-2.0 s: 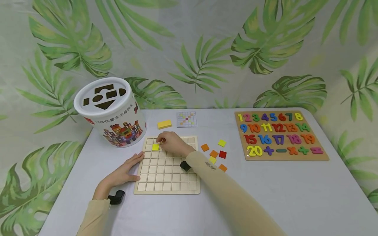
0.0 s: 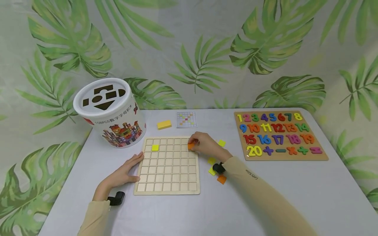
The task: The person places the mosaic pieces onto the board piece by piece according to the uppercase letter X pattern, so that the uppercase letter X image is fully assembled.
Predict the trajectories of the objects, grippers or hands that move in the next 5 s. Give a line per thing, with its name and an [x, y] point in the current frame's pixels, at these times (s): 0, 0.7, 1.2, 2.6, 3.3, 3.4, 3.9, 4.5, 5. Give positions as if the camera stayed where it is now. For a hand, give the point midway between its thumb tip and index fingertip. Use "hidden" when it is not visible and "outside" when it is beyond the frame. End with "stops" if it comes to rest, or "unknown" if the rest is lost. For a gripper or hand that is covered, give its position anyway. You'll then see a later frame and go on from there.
yellow square tile: [221, 143] [221, 143] [221, 143] [221, 143] [222, 142] [218, 141] [171, 150] [162, 155] [162, 155]
right hand: [192, 147] [190, 143] [212, 145] [222, 154] [222, 143] [219, 142] [174, 151] [165, 154] [204, 146]

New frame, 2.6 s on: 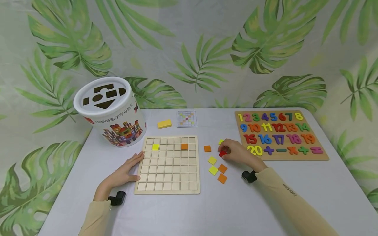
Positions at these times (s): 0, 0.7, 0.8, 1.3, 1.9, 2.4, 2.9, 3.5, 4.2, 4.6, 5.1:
yellow square tile: [221, 142] [222, 142] [219, 141] [171, 150] [162, 154] stops
orange square tile: [207, 149] [207, 149] [207, 149] [207, 149] [207, 149] [207, 149] [208, 149] [191, 150] [177, 154] stops
right hand: [223, 154] [223, 142] [220, 142] [174, 150] [166, 153] [205, 145] [210, 149] [193, 150] [180, 153] [204, 147] [226, 154]

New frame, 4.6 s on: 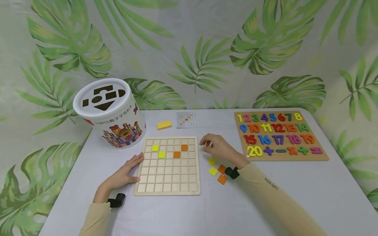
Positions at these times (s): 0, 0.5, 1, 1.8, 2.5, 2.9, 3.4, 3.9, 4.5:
red square tile: [224, 153] [224, 153] [213, 152] [170, 161] stops
right hand: [203, 147] [225, 154] [214, 154] [172, 161] [173, 163] [190, 154] [224, 164] [224, 169] [225, 171]

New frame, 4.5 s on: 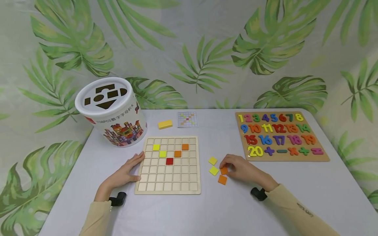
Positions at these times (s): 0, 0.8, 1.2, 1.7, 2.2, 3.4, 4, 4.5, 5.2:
orange square tile: [224, 170] [169, 167] [161, 169] stops
yellow square tile: [213, 161] [213, 161] [213, 161] [213, 161] [213, 160] [178, 169] stops
orange square tile: [222, 180] [222, 180] [222, 180] [222, 180] [222, 180] hidden hidden [222, 180] [212, 174]
right hand: [225, 171] [172, 168] [165, 170] [176, 163] [212, 162] [181, 169] [187, 165] [222, 175] [213, 175]

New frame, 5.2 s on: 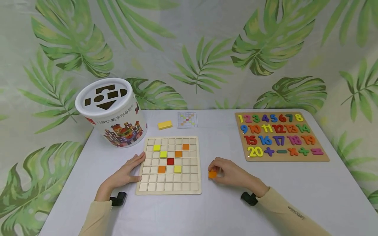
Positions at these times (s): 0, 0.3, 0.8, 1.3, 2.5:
orange square tile: [212, 174] [197, 172] [170, 174] [155, 177] [155, 176]
right hand: [213, 175] [197, 173] [170, 174] [157, 176] [213, 172]

